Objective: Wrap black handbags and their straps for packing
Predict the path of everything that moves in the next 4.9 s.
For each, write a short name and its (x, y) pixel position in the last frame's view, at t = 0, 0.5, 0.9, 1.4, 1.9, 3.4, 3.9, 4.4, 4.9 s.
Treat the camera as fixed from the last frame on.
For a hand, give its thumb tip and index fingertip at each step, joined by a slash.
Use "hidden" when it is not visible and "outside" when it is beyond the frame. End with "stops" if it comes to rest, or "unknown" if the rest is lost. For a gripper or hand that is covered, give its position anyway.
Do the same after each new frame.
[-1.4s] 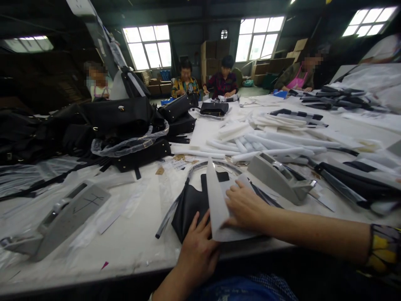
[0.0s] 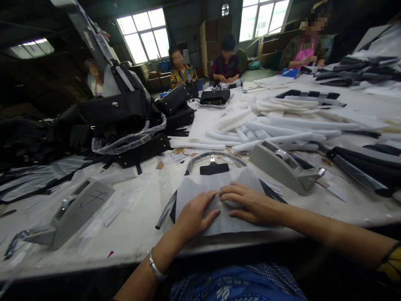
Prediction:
black handbag: (221, 201) (217, 201) (219, 200) (220, 201) (219, 201) (220, 203) (216, 190) (214, 183) (214, 185)
thin white wrapping sheet: (219, 201) (216, 203) (218, 201) (219, 198) (219, 197) (219, 197) (215, 180) (212, 174) (211, 176)
left hand: (218, 213)/(219, 193) (218, 213)/(219, 197) (218, 214)/(220, 204) (219, 213)/(220, 206) (219, 215)/(221, 208) (217, 222)/(220, 208) (207, 190)/(207, 180) (206, 185)/(205, 180) (204, 187)/(204, 182)
right hand: (231, 214)/(220, 201) (230, 214)/(221, 208) (232, 215)/(221, 206) (229, 214)/(219, 205) (234, 215)/(223, 208) (233, 216)/(218, 198) (231, 190)/(225, 180) (229, 181)/(229, 182) (230, 182)/(227, 181)

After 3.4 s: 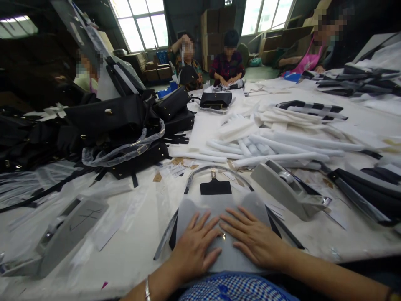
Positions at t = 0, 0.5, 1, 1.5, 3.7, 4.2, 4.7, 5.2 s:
black handbag: (222, 230) (218, 213) (217, 210) (216, 211) (222, 218) (220, 222) (227, 230) (225, 231)
thin white wrapping sheet: (222, 230) (218, 214) (218, 213) (217, 213) (223, 222) (224, 225) (232, 237) (232, 237)
left hand: (219, 253)/(222, 235) (208, 214)/(208, 201) (209, 212)/(207, 204) (206, 213)/(206, 205) (207, 210)/(205, 213) (218, 222)/(218, 212) (226, 251)/(227, 220) (228, 263)/(226, 221)
right hand: (236, 246)/(221, 227) (233, 214)/(227, 202) (233, 210)/(232, 207) (233, 209)/(230, 205) (227, 208)/(233, 209) (228, 207)/(234, 207) (228, 220)/(223, 201) (227, 222)/(220, 204)

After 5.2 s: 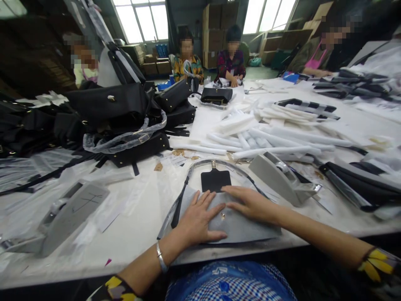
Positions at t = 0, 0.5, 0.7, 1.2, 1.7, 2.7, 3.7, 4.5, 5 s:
thin white wrapping sheet: (231, 217) (232, 216) (231, 224) (231, 226) (231, 227) (207, 219) hidden hidden (236, 225)
flat white foam pad: hidden hidden hidden hidden hidden hidden hidden (273, 108) (206, 209)
left hand: (226, 239)/(225, 205) (226, 239)/(225, 204) (225, 239)/(224, 205) (227, 240)/(224, 205) (222, 235)/(233, 225) (220, 240)/(232, 227) unknown
right hand: (226, 205)/(220, 190) (215, 178)/(212, 174) (227, 214)/(218, 216) (231, 222)/(221, 219) (233, 219)/(221, 219) (222, 217)/(222, 219) (249, 128)/(249, 125) (274, 103)/(275, 103) (219, 204)/(208, 194)

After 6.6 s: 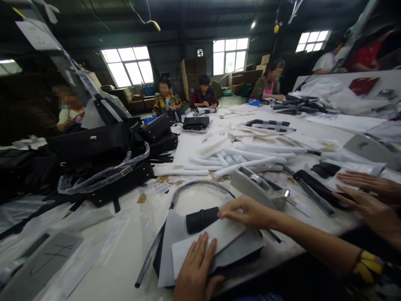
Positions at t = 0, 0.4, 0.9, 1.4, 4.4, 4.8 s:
thin white wrapping sheet: (216, 249) (218, 249) (221, 242) (219, 241) hidden (210, 243)
flat white foam pad: (208, 242) (210, 241) (209, 234) (211, 236) hidden (210, 235)
white foam tube: (246, 163) (250, 163) outside (230, 266) hidden (167, 292)
left hand: (213, 269)/(215, 242) (203, 260)/(216, 241) (202, 257)/(215, 238) (221, 278)/(215, 238) unknown
right hand: (224, 215)/(220, 218) (253, 164)/(248, 161) (266, 272)/(252, 265) (235, 265)/(227, 264) (191, 177)/(192, 178) (216, 186)/(215, 178)

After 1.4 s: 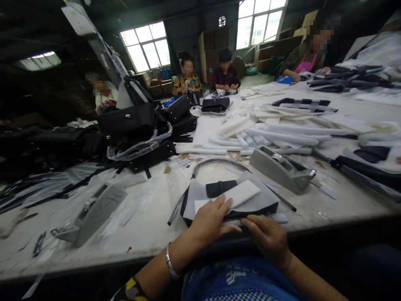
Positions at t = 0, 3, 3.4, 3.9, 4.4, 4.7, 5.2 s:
thin white wrapping sheet: (235, 203) hidden (227, 205) (200, 197) (199, 196) (200, 195) (200, 191)
flat white foam pad: (228, 199) hidden (227, 199) (221, 200) stops
white foam tube: (244, 222) hidden (192, 231) (192, 231) hidden hidden hidden
right hand: (249, 221)/(241, 220) (210, 154)/(211, 155) (235, 160)/(234, 154) (254, 210)/(240, 194) (249, 206)/(232, 189) (247, 205)/(235, 193) (249, 215)/(238, 203)

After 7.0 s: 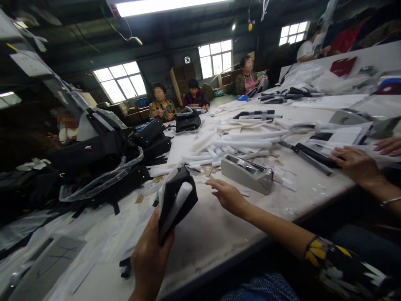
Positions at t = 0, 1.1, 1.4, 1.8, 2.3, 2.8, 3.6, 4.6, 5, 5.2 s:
black handbag: (175, 201) (172, 211) (179, 216) (183, 216) (182, 216) (180, 215) (183, 215) (185, 214) stops
thin white wrapping sheet: (165, 194) (166, 212) (187, 217) (188, 218) (185, 218) (181, 221) (184, 222) (187, 221) stops
flat white foam pad: (160, 201) (158, 221) (178, 216) (186, 218) (184, 220) (181, 220) (185, 219) (186, 218) stops
white foam tube: (179, 201) (196, 209) hidden hidden hidden hidden hidden hidden hidden hidden
clear plastic strip: (216, 177) (242, 248) (237, 261) (227, 249) (230, 240) (228, 242) (232, 250) (227, 248) stops
left hand: (167, 227)/(155, 209) (175, 229)/(173, 210) (188, 228)/(195, 212) (197, 231)/(204, 214) (196, 232)/(203, 216) (195, 231)/(202, 214) (201, 230)/(207, 213) stops
right hand: (213, 193)/(205, 186) (209, 232)/(201, 216) (211, 234)/(208, 233) (199, 180)/(198, 180) (188, 177)/(190, 175) (205, 204)/(197, 206) (220, 226)/(210, 228) (230, 268)/(219, 269) (237, 282)/(226, 281) (238, 284)/(225, 284)

